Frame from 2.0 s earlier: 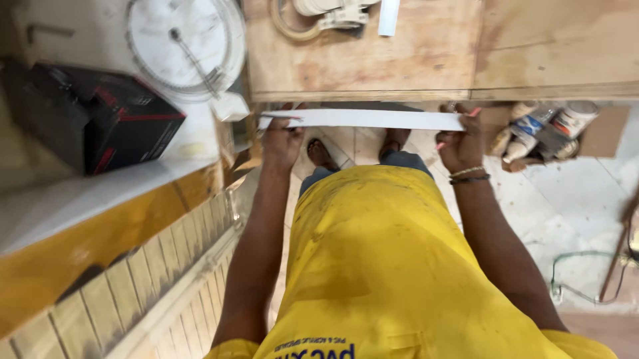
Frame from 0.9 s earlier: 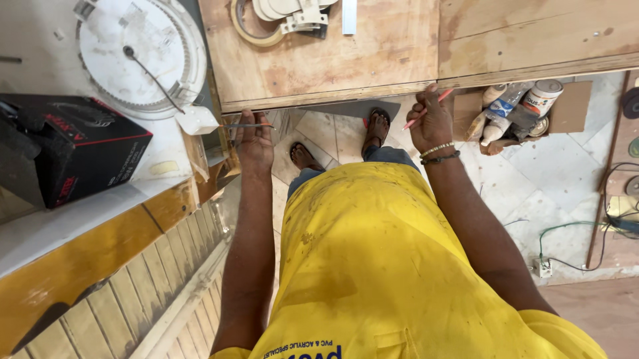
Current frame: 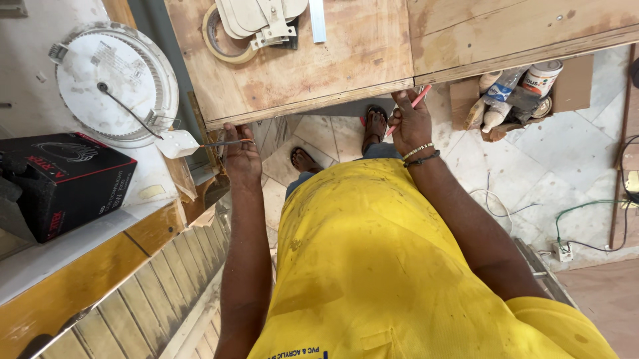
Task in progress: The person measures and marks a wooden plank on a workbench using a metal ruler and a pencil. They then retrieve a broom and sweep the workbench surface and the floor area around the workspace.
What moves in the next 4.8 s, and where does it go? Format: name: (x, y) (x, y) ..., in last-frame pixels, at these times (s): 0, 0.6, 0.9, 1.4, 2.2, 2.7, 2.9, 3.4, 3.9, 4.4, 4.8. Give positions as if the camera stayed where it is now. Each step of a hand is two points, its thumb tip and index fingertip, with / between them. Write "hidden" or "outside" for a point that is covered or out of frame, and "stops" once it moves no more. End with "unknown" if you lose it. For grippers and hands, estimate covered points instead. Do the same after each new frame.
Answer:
left hand: (229, 128)/(231, 125) (230, 127)/(232, 125) (232, 128)/(232, 125) (231, 127)/(232, 126) (232, 127)/(234, 125) (235, 126)/(235, 122) (231, 129)/(231, 124) (229, 134)/(227, 132) (227, 132)/(225, 132) (257, 125)/(221, 130) (285, 119)/(227, 132)

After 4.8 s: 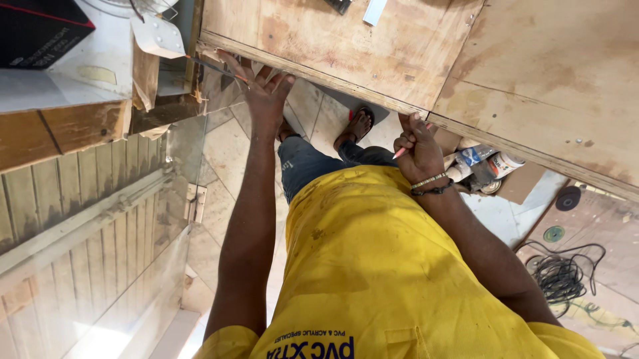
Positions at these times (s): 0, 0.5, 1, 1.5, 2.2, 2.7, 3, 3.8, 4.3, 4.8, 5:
red pencil: (412, 141) (413, 141) (412, 142) (412, 141) (412, 142) (418, 143) (435, 133) (399, 57) (422, 60) (432, 66) (434, 71)
left hand: (292, 78)/(222, 53) (292, 76)/(256, 69) (360, 111)/(280, 73) (379, 112)/(294, 78) (407, 117)/(322, 88) (405, 119)/(322, 92) (404, 117)/(322, 91) (405, 121)/(326, 93) (406, 124)/(335, 93) stops
right hand: (417, 115)/(417, 120) (416, 116)/(414, 119) (415, 117)/(411, 120) (415, 118)/(412, 118) (417, 115)/(413, 123) (431, 116)/(425, 124) (450, 112)/(429, 125) (393, 50)/(387, 64) (410, 56)/(418, 72) (422, 63)/(434, 77) (424, 68)/(435, 77)

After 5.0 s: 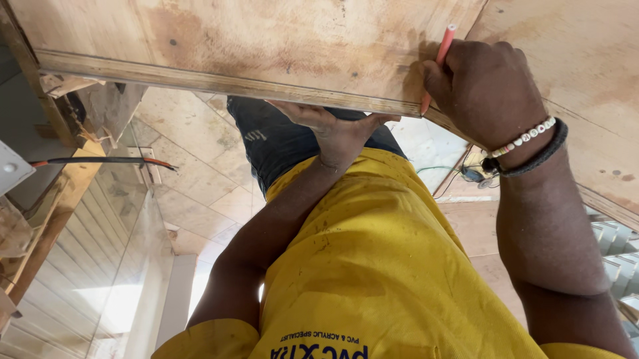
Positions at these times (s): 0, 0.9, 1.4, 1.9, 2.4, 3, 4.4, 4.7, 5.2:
long white and gold laminate strip: (235, 95) (242, 95) (240, 95) (241, 94) (248, 95) (268, 107) (389, 250) (420, 282) (417, 317)
red pencil: (437, 70) (319, 47) (312, 57) (311, 53) (396, 60) (433, 127) (418, 291) (426, 309) (417, 332)
left hand: (395, 122)/(304, 114) (395, 124)/(282, 100) (394, 124)/(276, 95) (394, 123)/(280, 94) (386, 128)/(278, 102) (304, 119)/(291, 102) (385, 254)/(383, 248) (414, 289)/(410, 281) (422, 317)/(429, 302)
right hand: (425, 67)/(438, 75) (309, 46)/(314, 59) (309, 57)/(306, 66) (298, 56)/(288, 62) (382, 57)/(367, 67) (430, 126)/(411, 123) (422, 284)/(416, 281) (433, 304)/(427, 305) (423, 327)/(421, 327)

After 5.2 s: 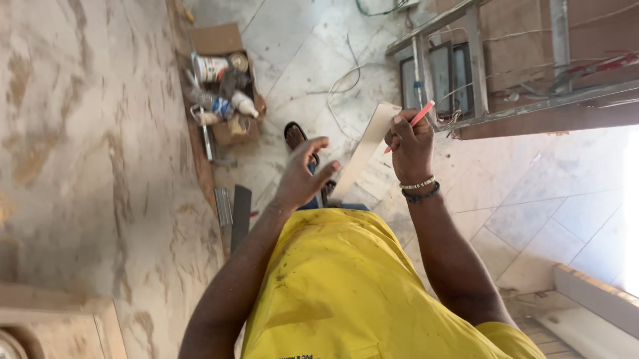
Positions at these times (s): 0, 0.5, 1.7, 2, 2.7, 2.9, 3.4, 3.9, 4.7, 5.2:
long white and gold laminate strip: (361, 153) (307, 50) outside outside outside outside outside outside outside outside
red pencil: (410, 126) outside outside outside hidden hidden hidden hidden hidden hidden
left hand: (337, 166)/(329, 144) (296, 65)/(296, 72) outside outside outside outside outside outside outside outside
right hand: (397, 117)/(397, 123) outside outside outside outside outside outside outside outside outside

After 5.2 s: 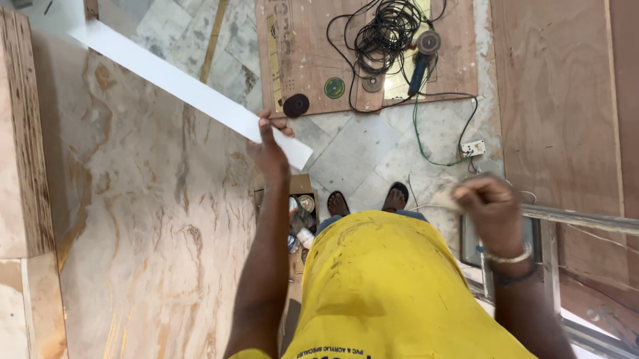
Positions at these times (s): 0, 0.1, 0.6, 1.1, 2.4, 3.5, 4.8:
long white and gold laminate strip: (195, 94) (249, 106) (370, 103) (437, 118) (392, 196) outside hidden
small laminate offcut: (445, 197) (468, 173) hidden hidden hidden hidden hidden
left hand: (269, 117)/(277, 110) (269, 122)/(284, 115) (363, 171)/(370, 163) (372, 192)/(372, 196) (295, 251)/(312, 250) outside outside
right hand: (453, 187)/(456, 189) (472, 180)/(476, 172) (400, 177)/(398, 160) (413, 156)/(411, 157) (447, 158)/(438, 155) outside outside

